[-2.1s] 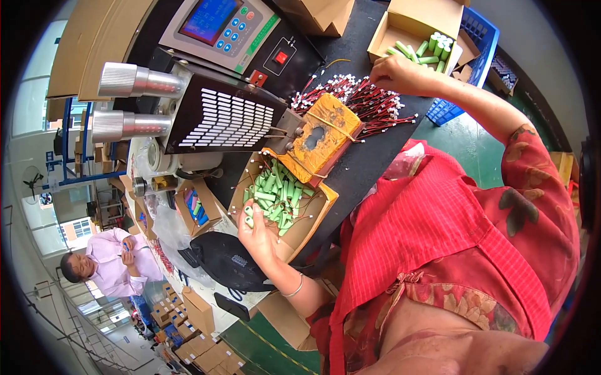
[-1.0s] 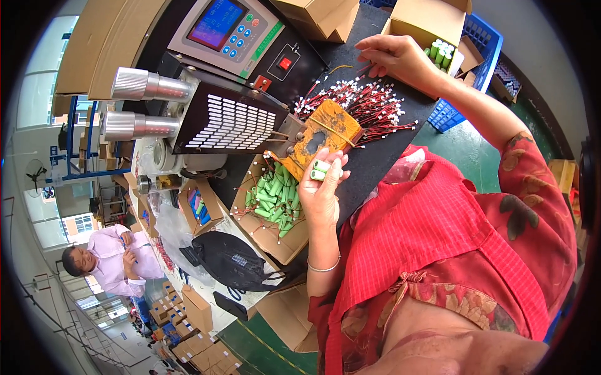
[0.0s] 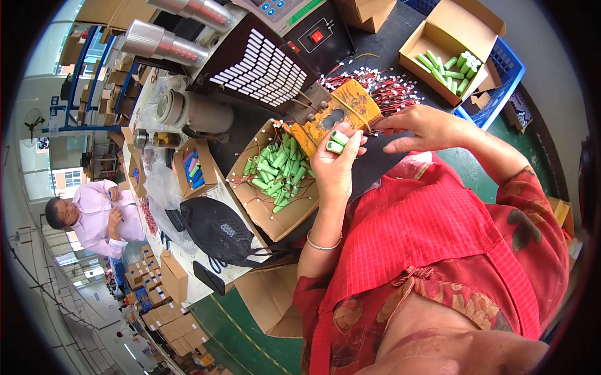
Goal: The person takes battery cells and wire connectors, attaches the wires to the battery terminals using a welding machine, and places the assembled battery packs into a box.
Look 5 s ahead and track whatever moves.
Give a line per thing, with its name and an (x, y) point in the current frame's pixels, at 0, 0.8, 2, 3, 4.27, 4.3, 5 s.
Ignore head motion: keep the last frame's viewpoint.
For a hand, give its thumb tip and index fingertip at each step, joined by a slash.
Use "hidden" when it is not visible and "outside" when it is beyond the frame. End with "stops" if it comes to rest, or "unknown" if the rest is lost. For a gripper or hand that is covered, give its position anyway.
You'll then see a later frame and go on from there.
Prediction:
bunch of green battery cells: (337, 142) (321, 128) (321, 128) (326, 132) (331, 133) (331, 135) (326, 134)
red and black wire connector: (378, 132) (338, 111) (340, 112) hidden hidden hidden hidden
red and black wire connector: hidden hidden hidden (387, 109) (366, 142) (364, 143) (355, 136)
left hand: (355, 136)/(345, 122) (333, 120)/(327, 115) (329, 123)/(325, 123) (340, 132)/(328, 116) (339, 136)/(333, 123) (338, 138)/(333, 124) (330, 136)/(320, 128)
right hand: (389, 146)/(378, 126) (333, 112)/(339, 116) (340, 115)/(348, 127) (390, 116)/(396, 113) (371, 146)/(364, 137) (372, 150)/(365, 140) (367, 123)/(361, 115)

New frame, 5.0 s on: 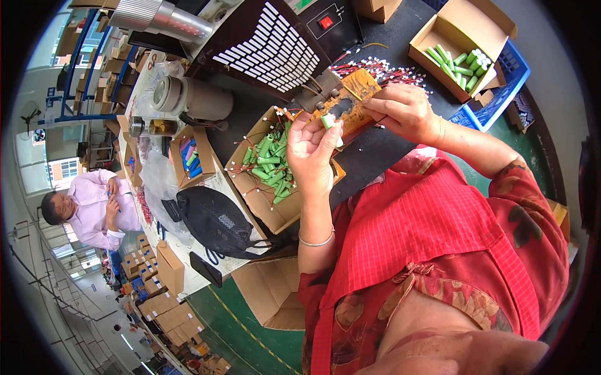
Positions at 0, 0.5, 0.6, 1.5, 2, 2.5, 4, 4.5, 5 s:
bunch of green battery cells: (331, 125) (333, 110) (333, 109) hidden hidden hidden hidden hidden hidden
bunch of green battery cells: hidden hidden hidden hidden hidden hidden (399, 165) (406, 153) (401, 152)
red and black wire connector: (361, 128) (351, 108) (350, 106) hidden hidden hidden hidden hidden hidden
left hand: (335, 127)/(325, 118) (337, 114)/(329, 104) (337, 113)/(329, 102) (282, 149)/(267, 134) (279, 210)/(270, 200) (382, 182)/(382, 173) (415, 164)/(419, 155) (422, 153)/(426, 150) (411, 146)/(419, 147)
right hand: (373, 115)/(368, 107) (358, 113)/(351, 104) (359, 112)/(350, 103) (384, 179)/(376, 177) (398, 172)/(390, 168) (430, 53)/(434, 45) (425, 64)/(431, 60) (430, 58)/(439, 57) (443, 71)/(441, 71)

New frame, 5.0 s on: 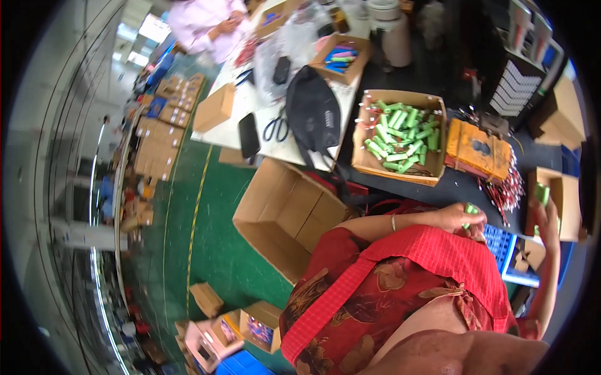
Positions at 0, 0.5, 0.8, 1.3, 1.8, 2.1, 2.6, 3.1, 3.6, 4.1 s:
bunch of green battery cells: (470, 212) (462, 202) (463, 206) (461, 207) (458, 212) (457, 216) (461, 221) (458, 220) (452, 217) (455, 223)
handful of green battery cells: (541, 195) (478, 209) hidden hidden hidden hidden hidden hidden hidden hidden
red and black wire connector: hidden hidden hidden hidden hidden hidden hidden (509, 178) (481, 184) (458, 195)
left hand: (480, 215)/(481, 222) (471, 207)/(482, 193) (469, 215)/(476, 203) (469, 207)/(476, 206) (467, 218)/(468, 216) (465, 231)/(464, 230) (464, 235)/(467, 232) (465, 228)/(466, 228) (458, 227)/(462, 223) (459, 236)/(468, 227)
right hand: (534, 196)/(531, 196) (470, 213)/(474, 204) (465, 215)/(472, 209) (461, 222)/(470, 215) (499, 200)/(500, 196) (507, 173)/(509, 179) (514, 174)/(514, 175) (522, 174)/(516, 177) (487, 189)/(476, 192) (458, 204)/(458, 199)

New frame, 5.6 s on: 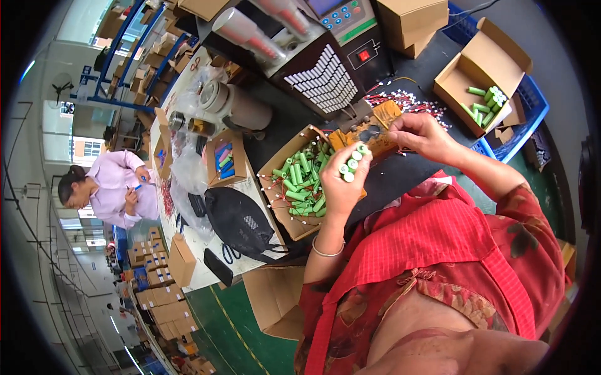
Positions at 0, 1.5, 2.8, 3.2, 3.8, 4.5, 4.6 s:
bunch of green battery cells: (353, 162) (357, 171) (350, 147) (275, 184) (326, 167) (352, 145) (353, 145)
red and black wire connector: (388, 137) (384, 173) (369, 131) hidden hidden hidden hidden
left hand: (369, 157)/(361, 148) (363, 167)/(361, 155) (361, 138)/(353, 138) (284, 171)/(276, 166) (338, 155)/(331, 144) (364, 140)/(355, 133) (365, 140)/(355, 132)
right hand: (390, 137)/(390, 140) (398, 180)/(390, 171) (375, 136)/(372, 128) (421, 101)/(425, 100) (423, 97)/(424, 95) (386, 127)/(385, 130) (381, 132)/(383, 139)

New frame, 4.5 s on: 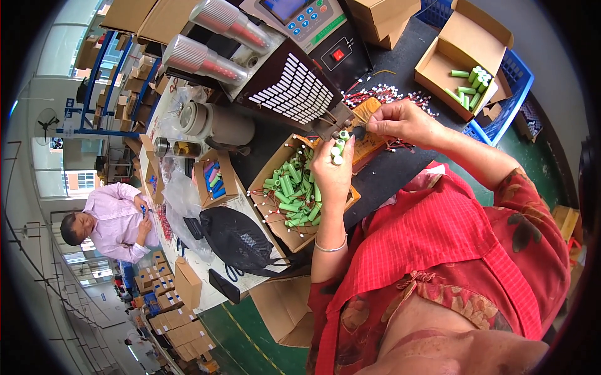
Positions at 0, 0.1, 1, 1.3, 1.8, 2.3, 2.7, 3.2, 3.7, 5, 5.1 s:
bunch of green battery cells: (339, 148) (339, 148) (336, 158) (332, 156) (338, 148) (294, 170) (278, 196) (324, 174) (348, 158) (330, 156) (339, 147)
red and black wire connector: (369, 127) (363, 131) (362, 151) (361, 145) (353, 128) hidden hidden hidden hidden hidden hidden
red and black wire connector: hidden hidden hidden hidden hidden hidden hidden (402, 82) (386, 159) (364, 140) (358, 135)
left hand: (350, 141)/(340, 135) (351, 141)/(340, 135) (350, 153)/(341, 139) (348, 151)/(341, 146) (348, 139)/(340, 135) (305, 160)/(295, 153) (287, 188)/(280, 179) (329, 166)/(327, 153) (366, 150)/(356, 136) (347, 154)/(339, 143) (347, 143)/(344, 142)
right hand: (370, 125)/(370, 128) (366, 131)/(369, 138) (379, 154)/(380, 156) (370, 153)/(369, 148) (352, 130)/(359, 140) (384, 81)/(379, 85) (416, 100)/(413, 96) (415, 89)/(416, 87) (381, 155)/(380, 156) (372, 139)/(373, 144) (361, 135)/(365, 142)

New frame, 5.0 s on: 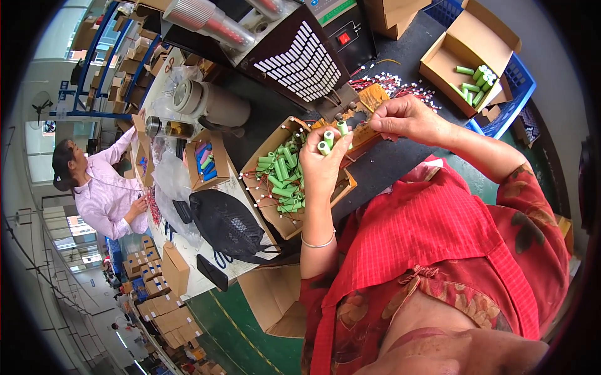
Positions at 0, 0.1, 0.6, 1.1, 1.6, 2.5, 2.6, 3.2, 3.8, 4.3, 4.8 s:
bunch of green battery cells: (330, 140) (339, 131) (335, 130) (275, 178) (344, 143) (344, 125) (343, 125) (364, 124) (360, 122) (348, 122) (352, 125)
red and black wire connector: (366, 125) (360, 120) (354, 112) hidden hidden hidden hidden hidden hidden hidden hidden
red and black wire connector: hidden hidden hidden hidden (416, 117) (359, 114) (357, 112) (377, 113) (376, 112) (361, 112) (365, 114)
left hand: (348, 138)/(340, 127) (348, 127)/(344, 127) (342, 125)/(338, 124) (283, 171)/(278, 163) (360, 141)/(349, 122) (354, 122)/(346, 116) (353, 120)/(344, 117) (371, 122)/(360, 108) (367, 121)/(357, 112) (356, 121)/(349, 113) (360, 124)/(351, 117)
right hand: (375, 124)/(375, 130) (363, 120)/(366, 128) (361, 103)/(362, 117) (413, 87)/(411, 86) (420, 116)/(422, 113) (360, 116)/(364, 125) (356, 115)/(362, 124) (377, 115)/(385, 122) (379, 112)/(384, 120) (361, 116)/(368, 124) (366, 119)/(369, 124)

